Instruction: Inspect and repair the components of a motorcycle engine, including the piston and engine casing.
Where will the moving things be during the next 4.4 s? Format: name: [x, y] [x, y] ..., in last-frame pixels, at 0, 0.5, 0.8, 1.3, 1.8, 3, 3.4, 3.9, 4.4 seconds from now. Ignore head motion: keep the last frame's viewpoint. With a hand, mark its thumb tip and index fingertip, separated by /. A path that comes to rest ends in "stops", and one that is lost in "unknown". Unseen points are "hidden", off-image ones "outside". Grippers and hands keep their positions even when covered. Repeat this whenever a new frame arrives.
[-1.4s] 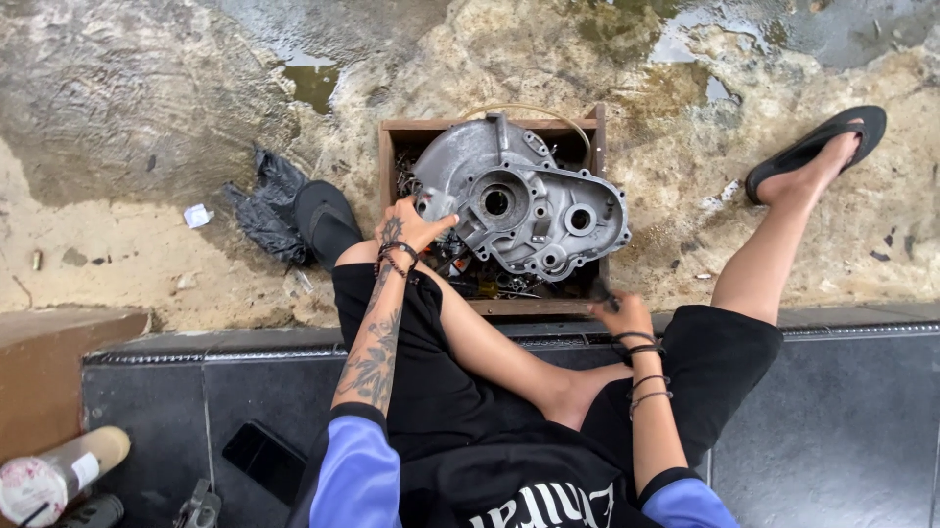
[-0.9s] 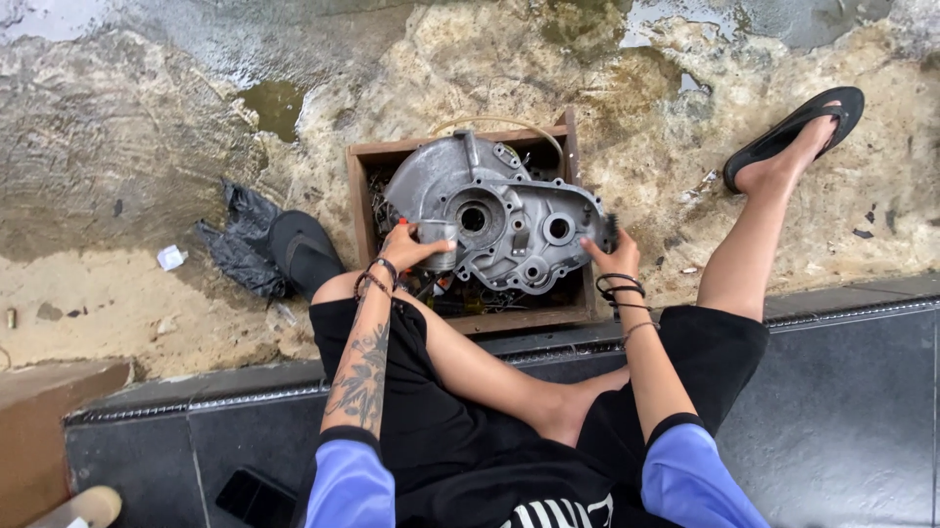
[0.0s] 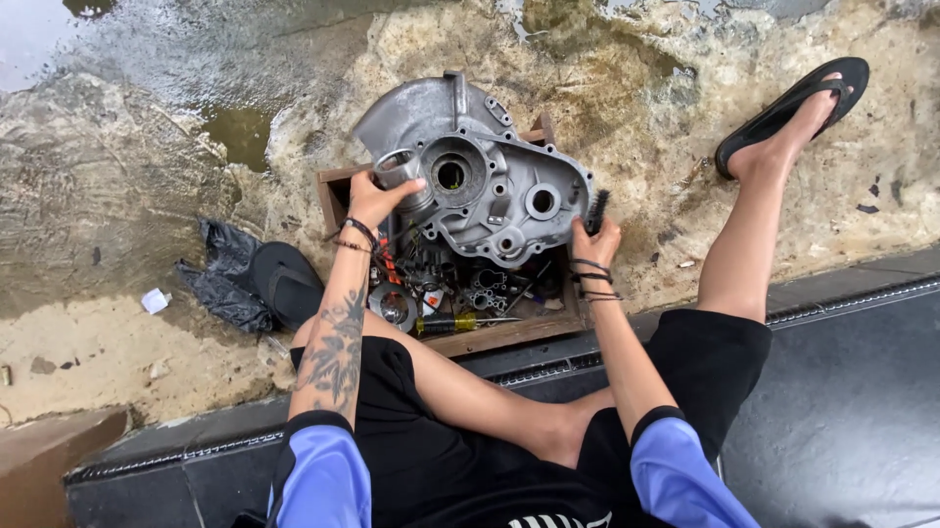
silver piston: [401, 177] [405, 189] [379, 213] [434, 282] [433, 298] hidden hidden hidden hidden
small black brush: [596, 213] [586, 219] [523, 298] [489, 287] [499, 299] [541, 295] [615, 283] [542, 453] outside
flat metal ring plate: [391, 307] [391, 307] [391, 307] hidden hidden [327, 339] [433, 432] [467, 515] outside
left hand: [426, 185]/[402, 170] [426, 196]/[400, 178] [412, 218]/[378, 200] [442, 301]/[416, 271] [422, 306]/[411, 283] [291, 320]/[328, 337] [355, 387]/[395, 406] [388, 500]/[446, 395] outside/[305, 511]
right hand: [580, 220]/[584, 227] [568, 225]/[581, 222] [519, 296]/[523, 286] [500, 306]/[500, 293] [506, 314]/[506, 300] [520, 310]/[556, 270] [618, 310]/[625, 287] [569, 475]/[569, 443] outside

